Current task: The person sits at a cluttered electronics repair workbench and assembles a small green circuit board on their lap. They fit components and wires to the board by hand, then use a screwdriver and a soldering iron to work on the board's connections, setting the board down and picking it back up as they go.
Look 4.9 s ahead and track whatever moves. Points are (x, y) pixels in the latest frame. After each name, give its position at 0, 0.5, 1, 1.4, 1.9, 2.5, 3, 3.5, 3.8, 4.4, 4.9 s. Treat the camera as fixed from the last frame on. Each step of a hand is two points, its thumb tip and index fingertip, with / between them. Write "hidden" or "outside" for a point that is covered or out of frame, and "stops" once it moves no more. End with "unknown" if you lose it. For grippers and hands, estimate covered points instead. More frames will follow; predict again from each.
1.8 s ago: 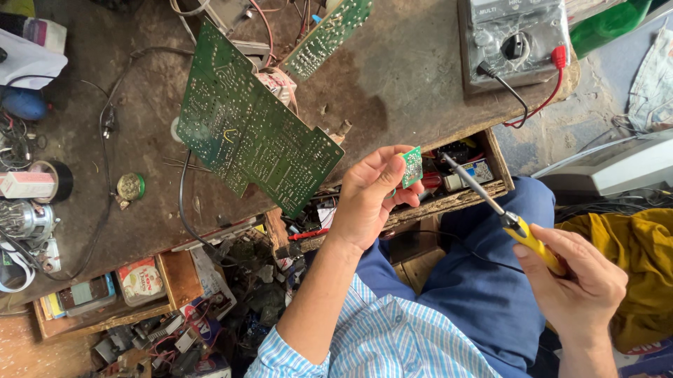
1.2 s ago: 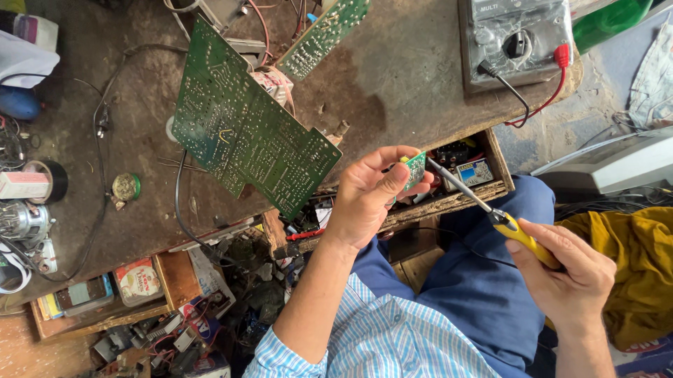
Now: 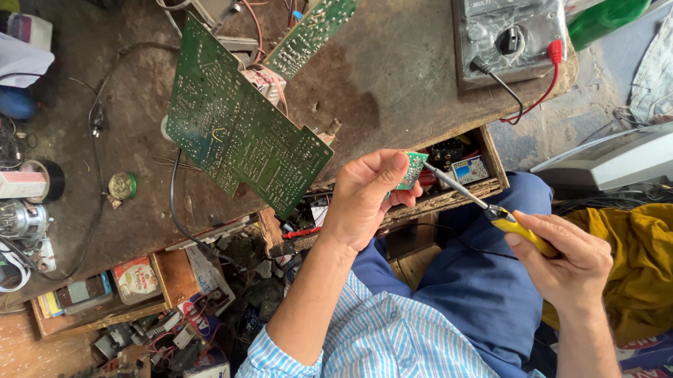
small green circuit board: (413, 170) (420, 170) (427, 172) (429, 174) (428, 193) (424, 198) (395, 187) (395, 185) (399, 186) (409, 190) (410, 193)
yellow-handled soldering iron: (501, 217) (504, 219) (505, 220) (505, 221) (509, 237) (510, 240) (508, 212) (497, 230) (495, 230) (503, 223) (504, 226)
left hand: (398, 159)/(416, 165) (407, 159)/(420, 166) (415, 161)/(428, 166) (418, 170)/(429, 165) (423, 208)/(428, 187) (419, 213)/(426, 187) (376, 177)/(407, 165) (380, 177)/(406, 163) (387, 181)/(410, 166) (402, 185)/(423, 169) (403, 187)/(421, 173)
right hand: (510, 233)/(524, 213) (514, 234)/(528, 214) (514, 235)/(525, 214) (516, 235)/(524, 215) (518, 250)/(528, 231) (519, 254)/(533, 239) (523, 241)/(542, 222) (508, 248)/(524, 230) (505, 247)/(518, 227) (515, 239)/(521, 217) (515, 241)/(521, 219)

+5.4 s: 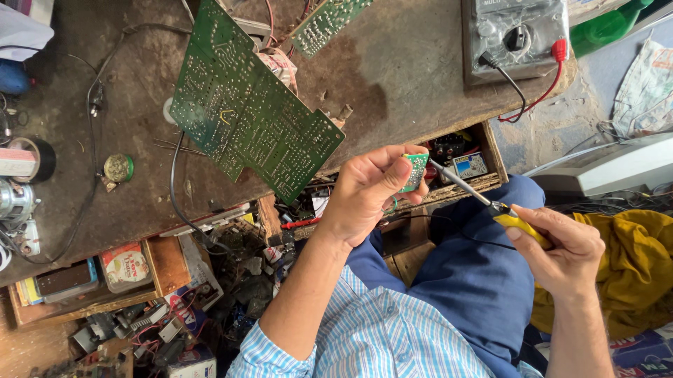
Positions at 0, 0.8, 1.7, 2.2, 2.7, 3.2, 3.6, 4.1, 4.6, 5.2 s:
small green circuit board: (415, 171) (419, 171) (405, 228) (391, 261) (390, 277) (388, 280) (312, 287) (177, 297) (155, 304) (246, 296)
yellow-handled soldering iron: (502, 213) (499, 212) (506, 198) (467, 239) (466, 262) (465, 268) (437, 254) (111, 218) (117, 174) (391, 251)
left hand: (406, 166)/(425, 155) (410, 166)/(428, 155) (407, 246)/(404, 217) (376, 299)/(371, 268) (378, 308)/(375, 286) (379, 312)/(372, 295) (301, 295)/(299, 281) (174, 311)/(167, 302) (149, 315)/(146, 302) (237, 303)/(245, 282)
right hand: (512, 226)/(520, 205) (510, 227)/(516, 205) (457, 236)/(477, 214) (398, 275)/(436, 253) (397, 285)/(433, 277) (395, 290)/(432, 280) (408, 290)/(424, 258) (130, 228)/(119, 210) (129, 179)/(123, 164) (384, 277)/(386, 266)

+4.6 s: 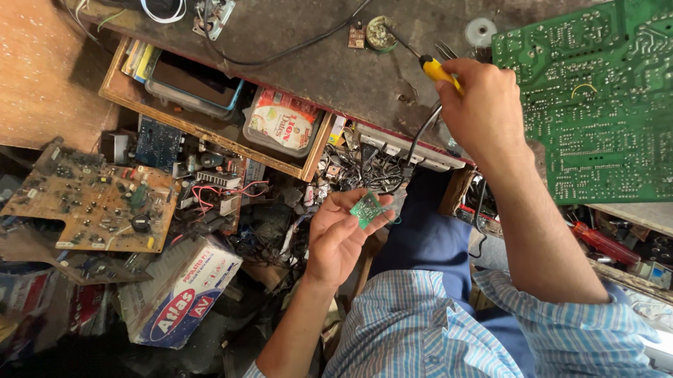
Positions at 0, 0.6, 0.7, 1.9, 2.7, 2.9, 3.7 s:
small green circuit board: (367, 210) (548, 288) (634, 300) outside outside outside outside
yellow-handled soldering iron: (430, 66) outside outside outside outside (672, 351) (662, 346)
left hand: (353, 216)/(356, 201) (537, 288)/(547, 273) (638, 316)/(641, 298) outside outside outside outside
right hand: (440, 82)/(445, 64) (650, 352)/(652, 344) (670, 360)/outside outside (663, 370)/outside (662, 370)/outside (652, 363)/outside

